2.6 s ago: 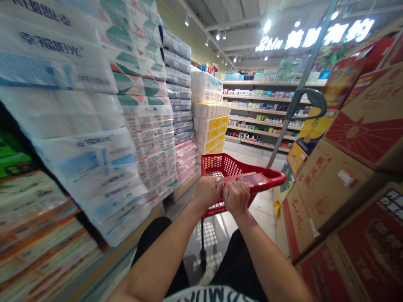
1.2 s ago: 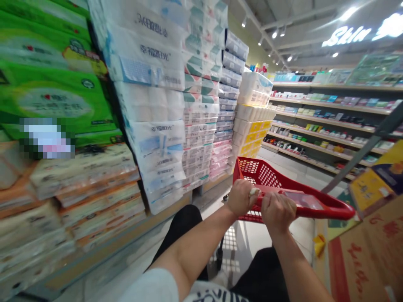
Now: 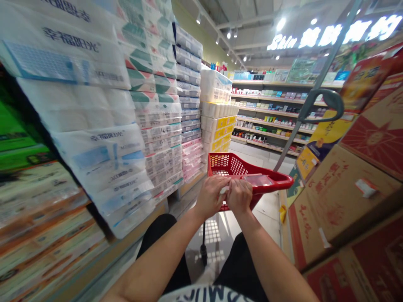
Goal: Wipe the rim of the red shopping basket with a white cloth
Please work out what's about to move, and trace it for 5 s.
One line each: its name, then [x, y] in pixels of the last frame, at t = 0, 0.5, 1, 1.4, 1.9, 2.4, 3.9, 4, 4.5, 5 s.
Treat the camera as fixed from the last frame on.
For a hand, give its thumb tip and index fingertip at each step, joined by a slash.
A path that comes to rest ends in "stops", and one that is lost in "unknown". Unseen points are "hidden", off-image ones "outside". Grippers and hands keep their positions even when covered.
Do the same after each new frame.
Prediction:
white cloth: [224, 190] [214, 181] [197, 175] [224, 174] [225, 177] [225, 181] [225, 187] [225, 185] [229, 182] [224, 184]
left hand: [227, 191]/[233, 180] [217, 180]/[217, 172] [197, 159]/[194, 165] [224, 172]/[221, 164] [222, 181]/[224, 176] [227, 180]/[228, 183] [223, 184]/[225, 184] [223, 180]/[224, 181] [233, 183]/[229, 189] [228, 184]/[227, 184]

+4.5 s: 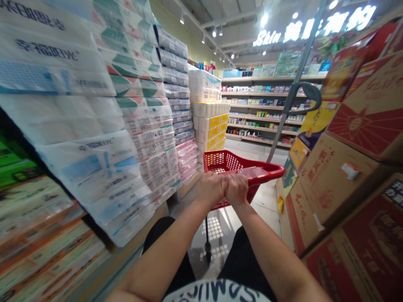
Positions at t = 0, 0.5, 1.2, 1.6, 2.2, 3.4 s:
white cloth: [223, 179] [218, 181] [216, 184] [217, 184] [218, 181] [220, 184]
left hand: [227, 180]/[224, 186] [222, 181]/[221, 181] [217, 177]/[218, 180] [217, 179]/[218, 180] [215, 177]/[216, 183] [219, 180]/[218, 182]

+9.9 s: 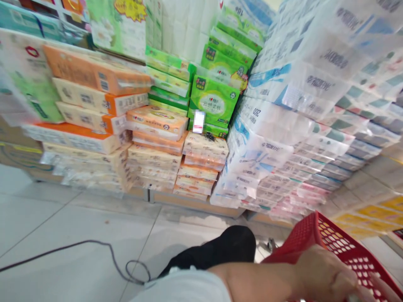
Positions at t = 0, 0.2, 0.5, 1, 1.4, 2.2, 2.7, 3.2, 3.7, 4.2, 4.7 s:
white cloth: hidden hidden hidden outside outside outside outside outside outside outside [391, 301]
red shopping basket cart: hidden [332, 254] [347, 255] outside outside [395, 299] [387, 293] [389, 293] [389, 292] [385, 291] [384, 290]

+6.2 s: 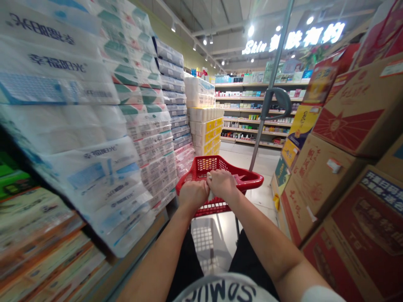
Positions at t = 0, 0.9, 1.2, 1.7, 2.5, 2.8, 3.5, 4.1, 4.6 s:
red shopping basket cart: [212, 182] [211, 182] [211, 181] [211, 181] [210, 181] [210, 182] [212, 183] [219, 185] [221, 185]
left hand: [207, 183]/[203, 189] [203, 182]/[200, 189] [204, 181]/[200, 187] [202, 181]/[199, 187] [199, 180]/[195, 186] [199, 180]/[195, 188] [194, 182]/[190, 189] [198, 180]/[194, 187] [199, 179]/[196, 187]
right hand: [208, 175]/[212, 178] [209, 180]/[209, 181] [209, 190]/[208, 180] [210, 183]/[209, 176] [211, 182]/[211, 175] [213, 176]/[214, 178] [205, 180]/[211, 181] [211, 180]/[216, 183] [205, 193]/[214, 182]

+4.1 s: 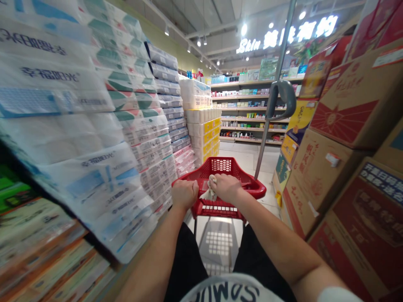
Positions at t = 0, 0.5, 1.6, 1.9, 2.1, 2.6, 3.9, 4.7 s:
white cloth: [211, 187] [209, 190] [216, 193] [216, 192] [217, 194] [218, 192] [207, 189] [208, 185]
right hand: [209, 181]/[215, 184] [204, 195]/[212, 183] [216, 189]/[219, 185] [216, 190]/[217, 183] [215, 196]/[217, 184] [215, 202]/[216, 182] [208, 187]/[212, 183] [208, 188]/[211, 179]

